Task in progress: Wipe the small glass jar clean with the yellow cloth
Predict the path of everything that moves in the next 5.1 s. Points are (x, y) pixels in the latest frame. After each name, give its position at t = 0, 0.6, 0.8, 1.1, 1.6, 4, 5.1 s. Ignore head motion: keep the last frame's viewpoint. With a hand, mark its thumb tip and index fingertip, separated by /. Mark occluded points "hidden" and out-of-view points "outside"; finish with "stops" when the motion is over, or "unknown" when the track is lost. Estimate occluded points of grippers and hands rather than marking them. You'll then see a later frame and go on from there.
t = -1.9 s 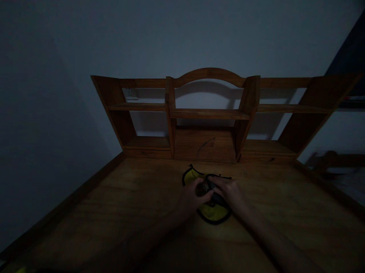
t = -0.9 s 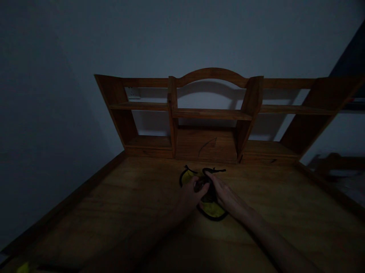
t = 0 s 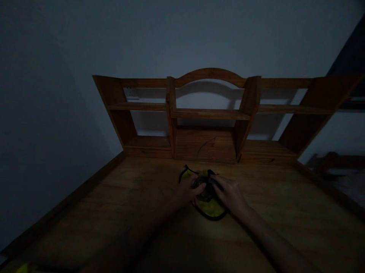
yellow cloth with black trim: (207, 199) (207, 199) (207, 199) (207, 200) (190, 177) (208, 197) (210, 201)
left hand: (205, 185)/(203, 184) (206, 185)/(203, 184) (206, 185)/(203, 184) (206, 186)/(203, 184) (206, 187)/(204, 182) (205, 182)/(203, 180) (211, 190)/(206, 185)
right hand: (214, 183)/(209, 177) (212, 185)/(205, 173) (212, 184)/(207, 174) (210, 186)/(206, 173) (201, 199)/(196, 184) unknown

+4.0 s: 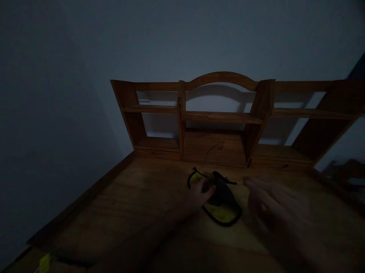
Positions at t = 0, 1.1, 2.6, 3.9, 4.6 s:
small glass jar: (209, 184) (213, 189) (213, 191) (216, 181) (215, 183)
left hand: (215, 186)/(213, 184) (221, 194)/(216, 189) (220, 196)/(215, 188) (211, 180)/(208, 173) (220, 198)/(210, 172)

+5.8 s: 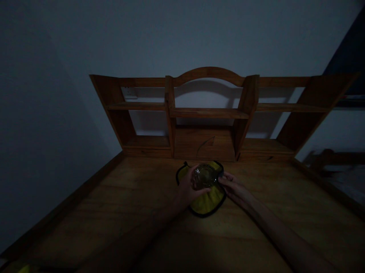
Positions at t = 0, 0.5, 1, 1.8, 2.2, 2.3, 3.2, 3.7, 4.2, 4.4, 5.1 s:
small glass jar: (204, 177) (203, 180) (204, 181) (203, 179) (203, 180) (202, 180) (208, 187) stops
yellow cloth with black trim: (205, 196) (207, 198) (207, 199) (206, 199) (206, 199) (206, 199) (206, 202) (208, 204) (208, 202) (208, 204) (209, 205)
left hand: (210, 191)/(200, 166) (211, 195)/(201, 167) (212, 197)/(203, 167) (211, 193)/(201, 171) (210, 192)/(201, 172) (210, 192)/(201, 171) (212, 200)/(213, 176) (214, 203)/(211, 173) (211, 200)/(208, 173) stops
right hand: (219, 180)/(214, 170) (218, 179)/(215, 174) (219, 178)/(216, 173) (216, 184)/(211, 172) (214, 185)/(212, 173) (214, 183)/(213, 173) (213, 183)/(209, 176) (217, 183)/(214, 176) (214, 181)/(209, 174) (213, 184)/(209, 176) (218, 183)/(213, 178)

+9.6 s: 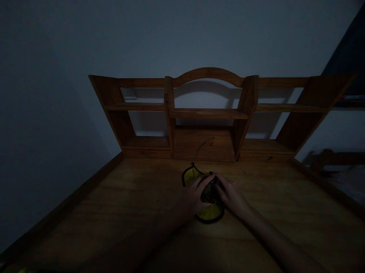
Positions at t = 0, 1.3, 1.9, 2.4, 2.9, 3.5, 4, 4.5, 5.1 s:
right hand: (217, 185)/(210, 175) (219, 185)/(212, 172) (218, 184)/(212, 172) (218, 183)/(213, 173) (217, 183)/(216, 181) (217, 183)/(214, 178) (218, 183)/(213, 174) (217, 183)/(212, 174) (217, 182)/(216, 182)

